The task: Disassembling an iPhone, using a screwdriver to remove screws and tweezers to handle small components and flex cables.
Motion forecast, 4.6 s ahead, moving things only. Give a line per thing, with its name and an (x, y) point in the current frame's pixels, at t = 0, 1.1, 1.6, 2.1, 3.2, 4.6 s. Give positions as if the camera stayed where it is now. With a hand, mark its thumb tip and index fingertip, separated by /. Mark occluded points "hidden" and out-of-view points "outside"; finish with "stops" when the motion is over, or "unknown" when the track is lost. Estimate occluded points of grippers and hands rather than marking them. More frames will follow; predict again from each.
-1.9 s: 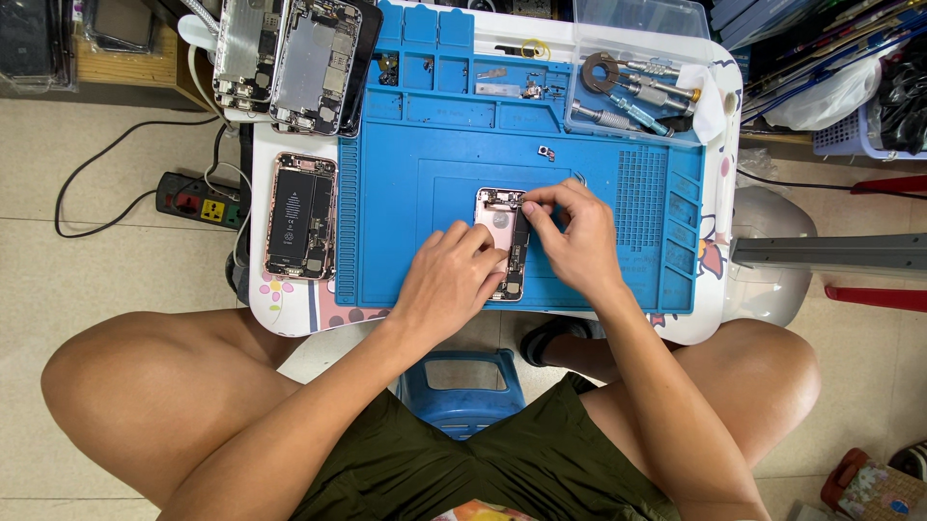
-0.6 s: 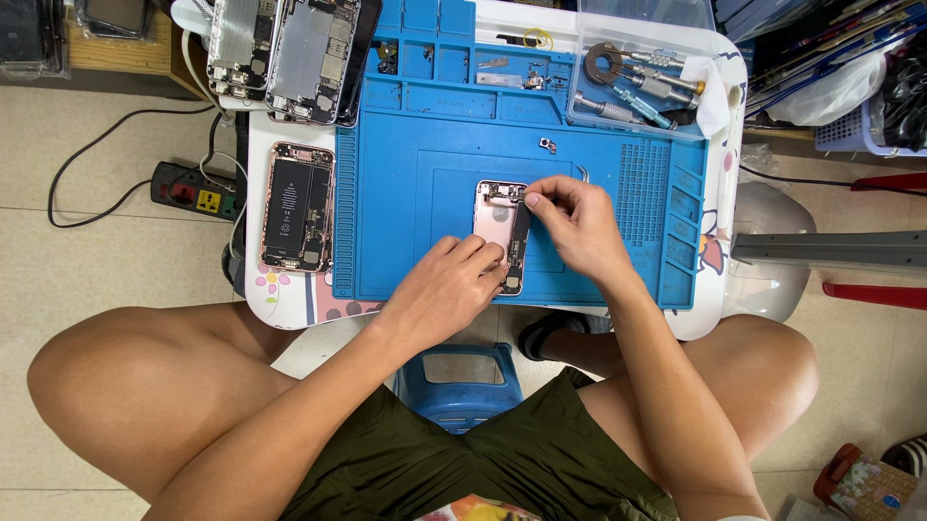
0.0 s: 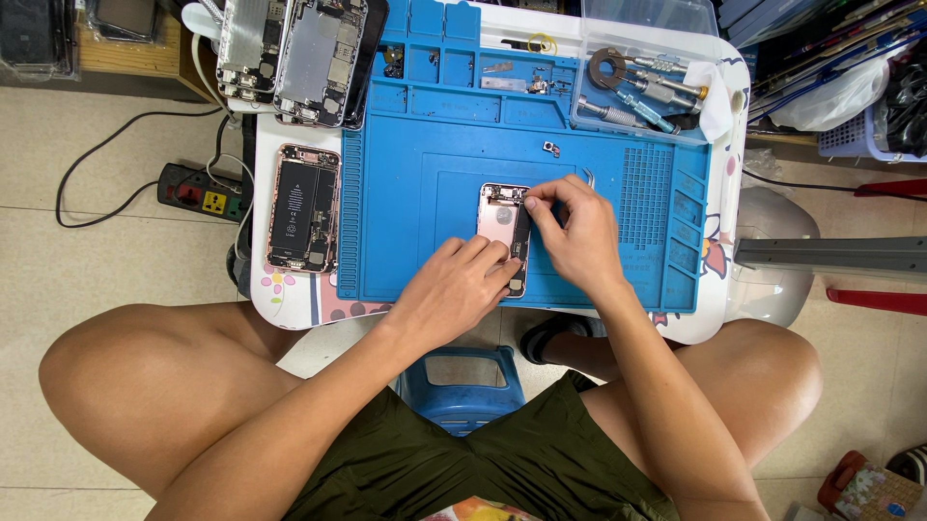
left hand: (507, 287)/(512, 267) (491, 225)/(491, 199) (492, 228)/(494, 207) (492, 228)/(496, 207) (498, 224)/(510, 195) (497, 223)/(506, 201)
right hand: (532, 197)/(529, 197) (532, 204)/(535, 198) (533, 202)/(534, 198) (527, 202)/(529, 197) (518, 213)/(528, 198) (514, 233)/(524, 201)

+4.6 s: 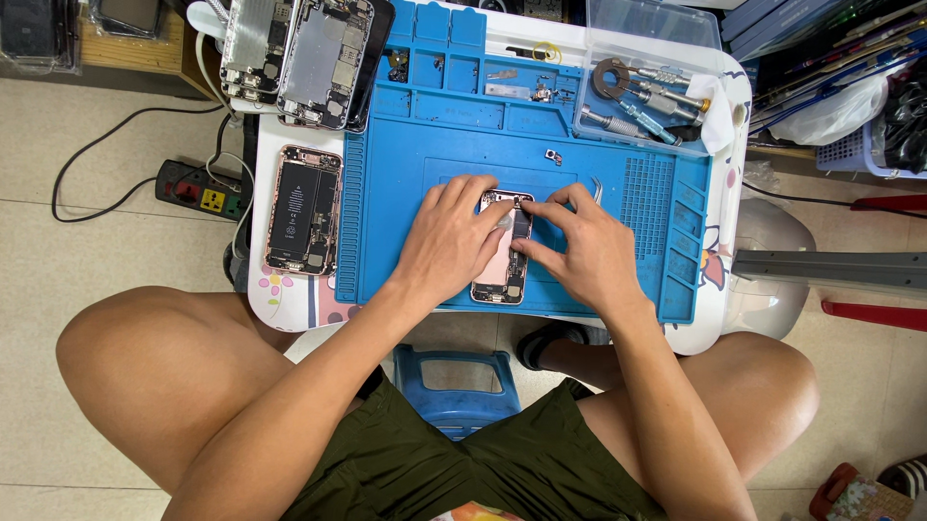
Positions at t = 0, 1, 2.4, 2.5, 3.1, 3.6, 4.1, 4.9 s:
left hand: (498, 229)/(507, 207) (506, 245)/(506, 207) (515, 290)/(521, 242) (516, 289)/(522, 242) (514, 287)/(523, 242) (513, 287)/(523, 242) (501, 293)/(505, 249) (497, 309)/(505, 259)
right hand: (514, 240)/(526, 208) (522, 224)/(528, 207) (525, 252)/(529, 203) (530, 241)/(530, 206) (532, 212)/(536, 195) stops

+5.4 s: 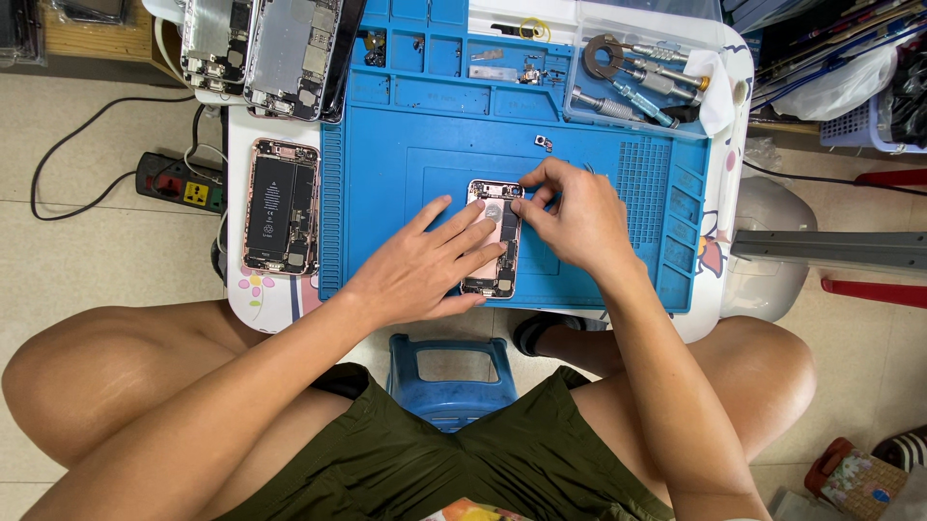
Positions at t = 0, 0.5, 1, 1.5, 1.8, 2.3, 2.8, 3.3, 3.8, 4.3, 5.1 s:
opened rose gold iPhone housing without battery: (492, 240) (493, 239) (493, 238) (491, 238) (493, 238) (493, 238) (493, 238) (495, 241) (502, 263) (502, 277) (529, 268)
left hand: (488, 302)/(499, 250) (490, 299)/(501, 250) (488, 297)/(507, 247) (487, 299)/(504, 251) (487, 299)/(502, 253) (492, 323)/(518, 255) (524, 282)/(506, 190) (512, 290)/(518, 177) (501, 225)/(518, 204) (501, 242)/(510, 232) (518, 245)/(522, 215)
right hand: (521, 204)/(523, 184) (512, 238)/(525, 183) (511, 237)/(532, 171) (516, 241)/(530, 176) (514, 242)/(527, 179) (525, 214)/(525, 186) (520, 206)/(522, 181) (523, 207)/(524, 183) (530, 222)/(510, 238) (528, 232)/(514, 255) (561, 228)/(541, 245)

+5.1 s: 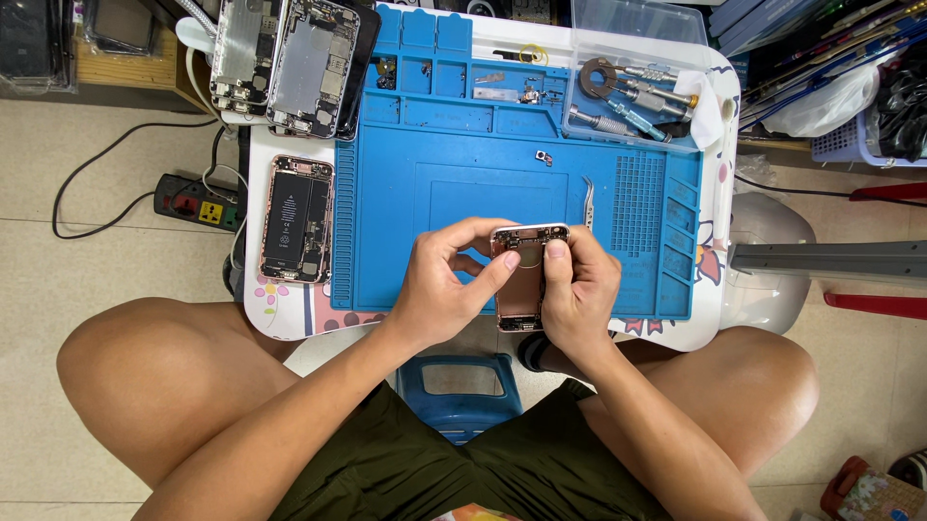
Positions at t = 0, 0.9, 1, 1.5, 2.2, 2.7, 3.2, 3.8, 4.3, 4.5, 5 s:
opened rose gold iPhone housing without battery: (529, 278) (523, 281) (523, 283) (524, 284) (515, 286) (498, 294) (506, 293) (506, 290) (490, 282) stops
left hand: (517, 255)/(521, 227) (510, 247)/(520, 232) (512, 247)/(520, 231) (515, 248)/(520, 231) (507, 248)/(514, 240) (488, 254)/(503, 247) (502, 255)/(512, 246) (517, 254)/(518, 240) (500, 242)/(503, 250) (499, 244)/(504, 246) (497, 237)/(486, 245)
right hand: (558, 240)/(540, 257) (553, 242)/(534, 259) (555, 243)/(539, 262) (554, 244)/(538, 263) (546, 247)/(530, 266) (523, 256)/(512, 275) (536, 257)/(523, 273) (536, 245)/(516, 259) (517, 253)/(502, 254) (518, 251)/(504, 251) (516, 244)/(498, 241)

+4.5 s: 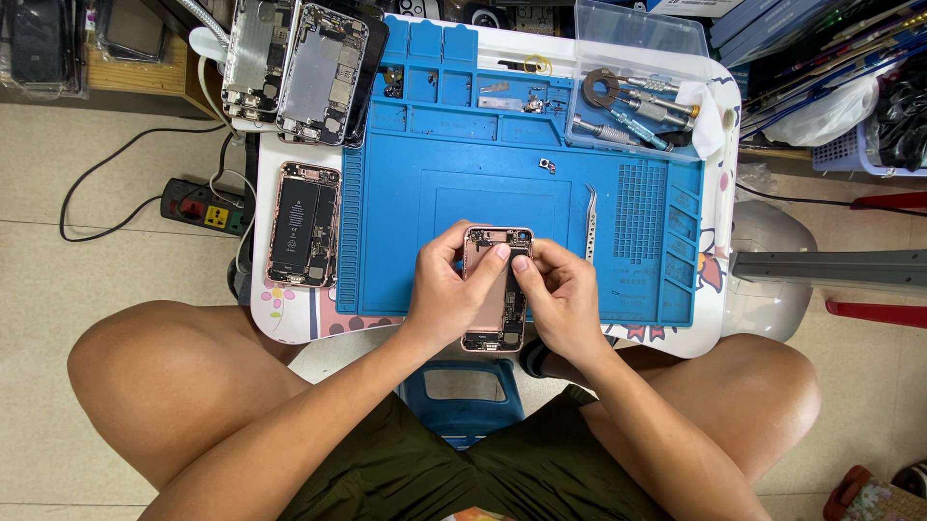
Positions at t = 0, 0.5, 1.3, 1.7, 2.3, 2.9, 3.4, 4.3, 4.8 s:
opened rose gold iPhone housing without battery: (497, 288) (493, 282) (501, 251) stops
light blue precision screwdriver: (637, 129) (637, 129) (637, 129) (637, 129) (637, 129) (641, 126) (681, 127) (641, 281) (631, 284)
left hand: (503, 250)/(508, 252) (500, 243)/(489, 251) (374, 204)/(374, 193) (390, 205)/(387, 196) (384, 195)/(384, 195) (495, 221)/(500, 220) (505, 220)/(513, 220) (532, 258)/(538, 263) (530, 262)/(536, 265)
right hand: (521, 257)/(507, 257) (520, 250)/(502, 247) (519, 222)/(524, 208) (517, 227)/(527, 215) (597, 236)/(613, 239) (650, 132)/(647, 128) (670, 128)/(682, 121) (668, 297)/(637, 281) (656, 299)/(629, 284)

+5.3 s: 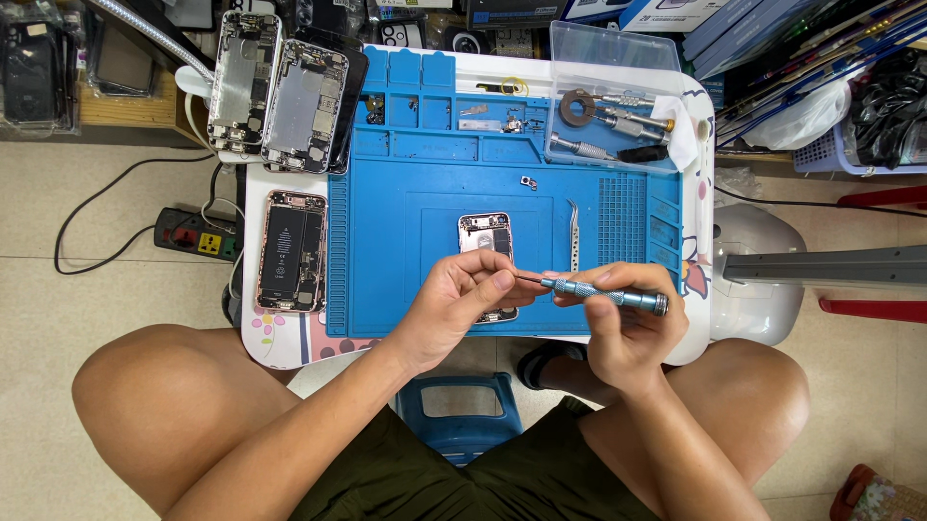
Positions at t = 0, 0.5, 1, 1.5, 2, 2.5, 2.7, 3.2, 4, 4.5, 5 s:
light blue precision screwdriver: (597, 292) (592, 280) (613, 255) (573, 253) (545, 260) (537, 263) (536, 261) (535, 261) (535, 259) (534, 259) (527, 263)
left hand: (513, 273)/(519, 276) (509, 262)/(517, 262) (500, 293)/(505, 267) (499, 343)/(508, 284) stops
right hand: (594, 297)/(600, 285) (571, 275)/(575, 269) (597, 243)/(595, 243) (556, 244)/(557, 249) (525, 258)/(531, 260) (520, 260)/(525, 259) (519, 260)/(526, 261) (516, 262)/(524, 260) (518, 259)/(525, 259) (517, 262)/(523, 259) (511, 261)/(527, 235)

